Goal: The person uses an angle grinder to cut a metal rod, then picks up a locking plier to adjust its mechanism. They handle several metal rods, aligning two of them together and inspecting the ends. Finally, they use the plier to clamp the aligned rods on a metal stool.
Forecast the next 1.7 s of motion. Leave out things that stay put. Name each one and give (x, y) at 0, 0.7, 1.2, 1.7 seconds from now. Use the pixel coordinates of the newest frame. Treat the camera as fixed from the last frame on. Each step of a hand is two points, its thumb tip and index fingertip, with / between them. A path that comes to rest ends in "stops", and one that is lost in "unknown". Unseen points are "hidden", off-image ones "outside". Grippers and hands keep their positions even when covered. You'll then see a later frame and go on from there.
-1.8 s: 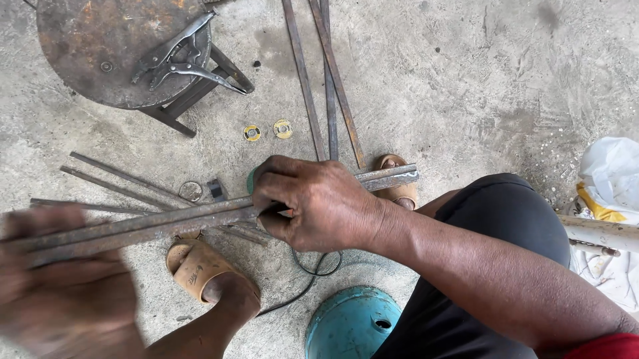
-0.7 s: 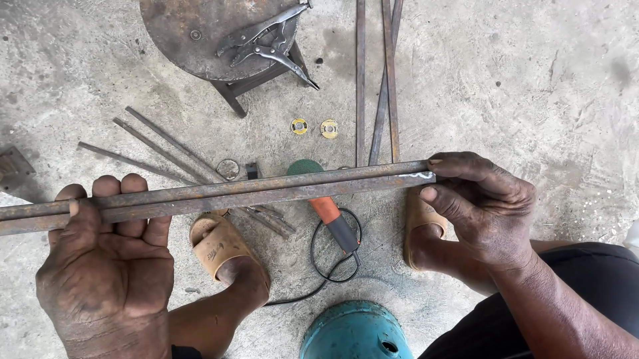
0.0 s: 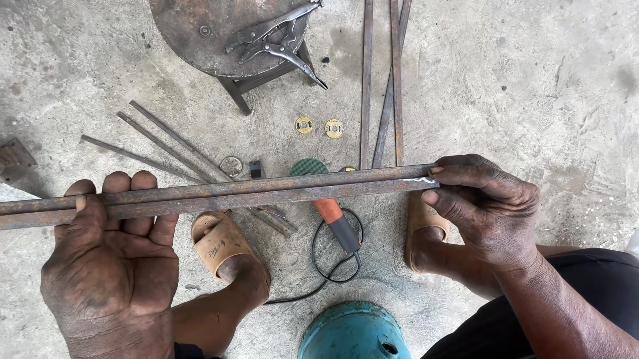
right hand: (428, 198)/(437, 179) (427, 198)/(435, 183) (443, 192)/(436, 163) (438, 191)/(438, 169)

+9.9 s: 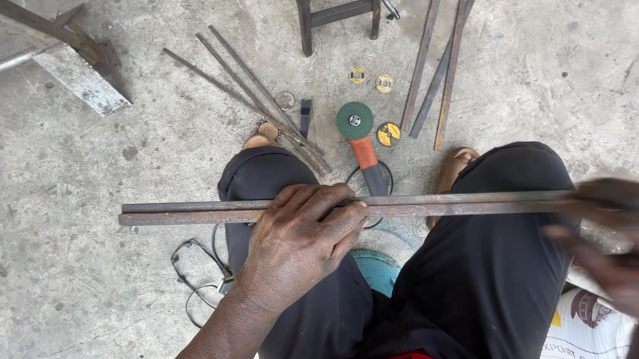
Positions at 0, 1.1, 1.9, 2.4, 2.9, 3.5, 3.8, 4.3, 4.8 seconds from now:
pair of long rusty metal rods: (379, 205) (378, 210) (373, 213) (372, 213) (380, 205) (369, 207) (361, 208) (346, 212) (351, 209)
left hand: (363, 212)/(361, 212) (304, 225)/(302, 215) (150, 237)/(141, 217) (150, 234)/(144, 218) (146, 236)/(130, 212) (362, 213)/(380, 209) (366, 217)/(371, 213) (354, 221)/(360, 210) (349, 213)/(355, 206)
right hand: (551, 228)/(559, 204) (405, 214)/(412, 210) (416, 210)/(419, 201) (411, 212)/(414, 203) (400, 213)/(404, 209) (397, 213)/(400, 208) (487, 214)/(491, 196) (608, 209)/(611, 191) (585, 212)/(595, 200)

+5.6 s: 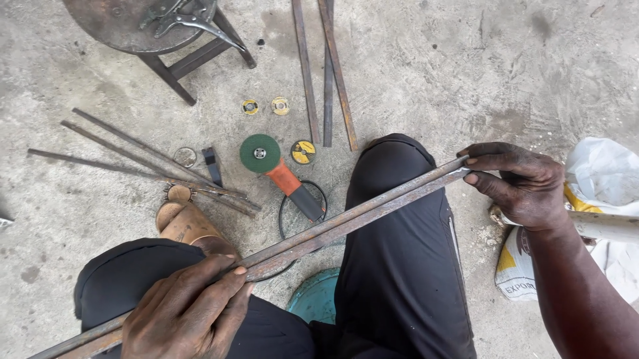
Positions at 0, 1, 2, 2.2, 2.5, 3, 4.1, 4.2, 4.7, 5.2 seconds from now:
pair of long rusty metal rods: (245, 270) (246, 265) (227, 200) (143, 77) (39, 57) (78, 69) (144, 80) (150, 78) (162, 87) (163, 91)
metal locking pliers: (189, 14) (189, 14) (189, 14) (189, 14) (189, 14) (189, 14) (209, 81) (220, 82) (219, 98) (212, 100)
left hand: (244, 274)/(244, 271) (254, 275)/(248, 271) (238, 213)/(232, 234) (134, 93)/(128, 103) (46, 70)/(43, 88) (75, 85)/(79, 100) (155, 76)/(163, 91) (159, 73)/(166, 93) (170, 85)/(180, 76) (171, 87)/(183, 87)
right hand: (465, 180)/(470, 166) (487, 161)/(472, 133) (520, 58)/(528, 16) outside (297, 62)/(296, 50) (246, 14)/(261, 24) (239, 115)/(224, 105) (238, 112)/(229, 103) (236, 121)/(237, 115) (230, 120)/(233, 114)

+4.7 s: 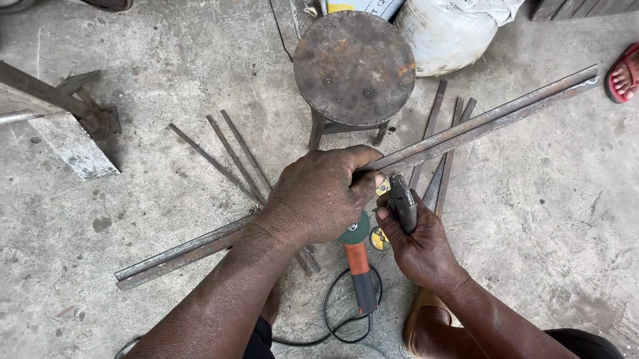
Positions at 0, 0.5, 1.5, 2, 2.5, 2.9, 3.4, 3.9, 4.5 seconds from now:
pair of long rusty metal rods: (361, 175) (359, 176) (353, 178) (337, 152) (344, 138) (354, 132) (349, 134) (345, 143) (339, 133)
metal locking pliers: (402, 204) (397, 205) (394, 203) (390, 184) (388, 183) (393, 180) (393, 183) (401, 195) (401, 191)
left hand: (375, 181)/(377, 170) (374, 181)/(373, 179) (373, 181)/(371, 181) (374, 159)/(374, 155) (397, 261)/(382, 252) (395, 251)/(382, 253) (392, 255)/(384, 255) (405, 269)/(408, 268) (382, 256)/(397, 264)
right hand: (380, 212)/(379, 204) (377, 209)/(378, 203) (373, 208)/(378, 211) (372, 196)/(377, 202) (363, 177)/(368, 186) (371, 173)/(371, 178) (367, 174)/(368, 186) (373, 185)/(372, 200) (370, 179)/(372, 191)

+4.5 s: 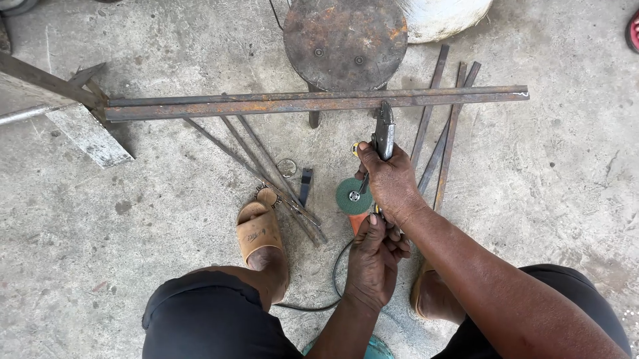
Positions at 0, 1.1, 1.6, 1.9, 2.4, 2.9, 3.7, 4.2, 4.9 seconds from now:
pair of long rusty metal rods: (327, 101) (321, 126) (331, 117) (330, 112) (319, 123) (315, 129) (331, 117) (322, 111) (321, 127)
metal locking pliers: (384, 151) (377, 168) (380, 164) (383, 161) (378, 167) (377, 168) (383, 162) (387, 158) (376, 170)
left hand: (374, 217)/(389, 225) (416, 228)/(362, 182) (391, 232)/(364, 206) (388, 229)/(373, 229) (391, 243)/(388, 236) (404, 244)/(372, 196) (382, 235)/(369, 237) (386, 236)/(358, 215) (397, 235)/(365, 200)
right hand: (361, 145)/(363, 156) (354, 159)/(356, 177) (358, 156)/(362, 163) (360, 152)/(363, 161) (354, 160)/(355, 166) (354, 157)/(352, 174) (359, 153)/(362, 164) (363, 147)/(365, 168) (353, 157)/(352, 175)

